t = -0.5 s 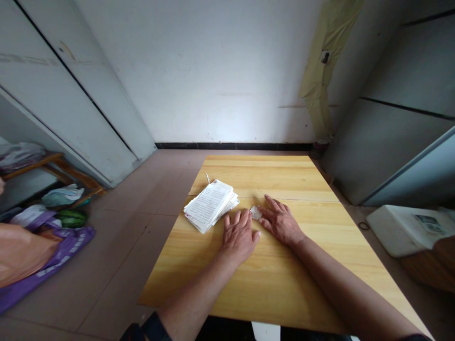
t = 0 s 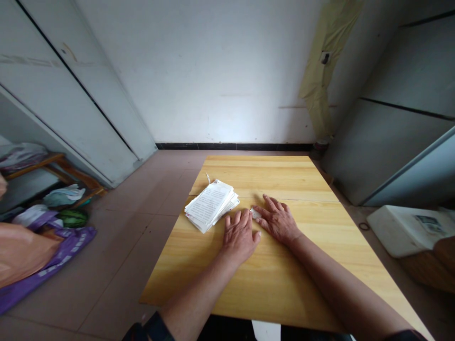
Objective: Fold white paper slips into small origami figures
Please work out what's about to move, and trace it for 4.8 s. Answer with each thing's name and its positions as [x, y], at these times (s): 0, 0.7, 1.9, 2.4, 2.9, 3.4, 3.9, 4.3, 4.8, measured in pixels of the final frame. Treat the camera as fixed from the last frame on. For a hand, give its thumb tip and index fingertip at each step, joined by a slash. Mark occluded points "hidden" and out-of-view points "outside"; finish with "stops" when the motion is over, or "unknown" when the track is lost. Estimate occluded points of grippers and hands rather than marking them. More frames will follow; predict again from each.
left hand: [258, 231]/[252, 213] [258, 231]/[253, 212] [258, 231]/[253, 212] [262, 232]/[261, 215] [263, 235]/[261, 220] [263, 235]/[261, 220] [258, 232]/[260, 217] [258, 229]/[256, 219] [249, 219]/[254, 214]
right hand: [257, 219]/[255, 206] [255, 221]/[253, 206] [262, 221]/[259, 211] [261, 219]/[259, 211] [260, 215]/[255, 208] [258, 215]/[254, 205] [262, 212]/[257, 204] [266, 218]/[256, 214] [267, 218]/[258, 215]

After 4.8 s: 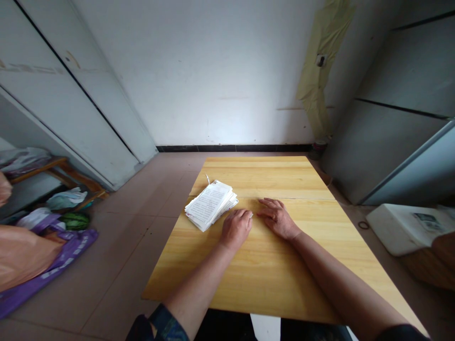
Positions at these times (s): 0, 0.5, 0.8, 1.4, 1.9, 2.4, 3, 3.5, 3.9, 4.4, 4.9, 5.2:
left hand: [247, 218]/[252, 213] [238, 210]/[242, 197] [247, 211]/[248, 197] [246, 218]/[253, 215] [248, 217]/[251, 222] [249, 218]/[250, 223] [247, 215]/[249, 220] [248, 214]/[248, 217] [248, 213]/[247, 216] [248, 214]/[247, 215] [242, 215]/[246, 214] [248, 221]/[256, 217]

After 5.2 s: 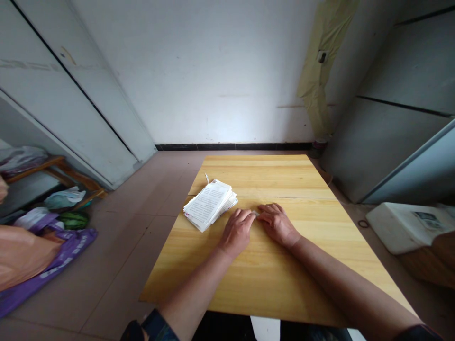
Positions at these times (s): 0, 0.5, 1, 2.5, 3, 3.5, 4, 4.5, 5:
left hand: [248, 221]/[256, 216] [253, 232]/[261, 219] [255, 233]/[261, 222] [257, 242]/[253, 220] [258, 237]/[257, 217] [256, 237]/[255, 218] [257, 237]/[255, 217] [255, 237]/[254, 218] [247, 218]/[250, 214]
right hand: [262, 218]/[256, 220] [263, 220]/[257, 220] [265, 222]/[256, 214] [264, 223]/[257, 219] [264, 223]/[257, 218] [266, 220]/[259, 210] stops

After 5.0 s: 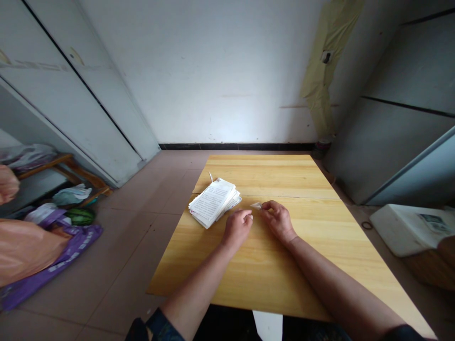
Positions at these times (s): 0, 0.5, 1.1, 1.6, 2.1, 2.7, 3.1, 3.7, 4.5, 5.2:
left hand: [250, 216]/[254, 212] [257, 207]/[258, 207] [260, 213]/[260, 210] stops

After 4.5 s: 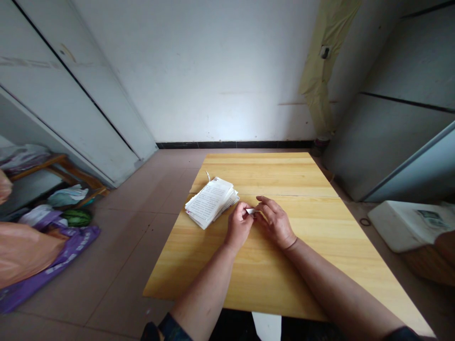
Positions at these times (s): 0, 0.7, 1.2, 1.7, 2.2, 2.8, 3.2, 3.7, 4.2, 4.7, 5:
small folded white paper slip: [251, 211] [257, 213] [259, 213] [260, 212] [259, 211] [257, 211] [257, 211] [256, 210] [254, 212] stops
left hand: [253, 216]/[251, 212] [256, 215]/[258, 211] [258, 216]/[260, 210] [260, 214]/[260, 217] [259, 213]/[260, 215] [254, 211]/[253, 211] [255, 211]/[249, 208] stops
right hand: [259, 212]/[254, 210] [261, 210]/[261, 215] [262, 210]/[260, 217] [263, 206]/[252, 212] [262, 207]/[261, 215] [262, 208]/[258, 214] [262, 207]/[258, 212] [262, 207]/[258, 212] [262, 212]/[258, 203] [262, 213]/[258, 202] [258, 217]/[256, 206]

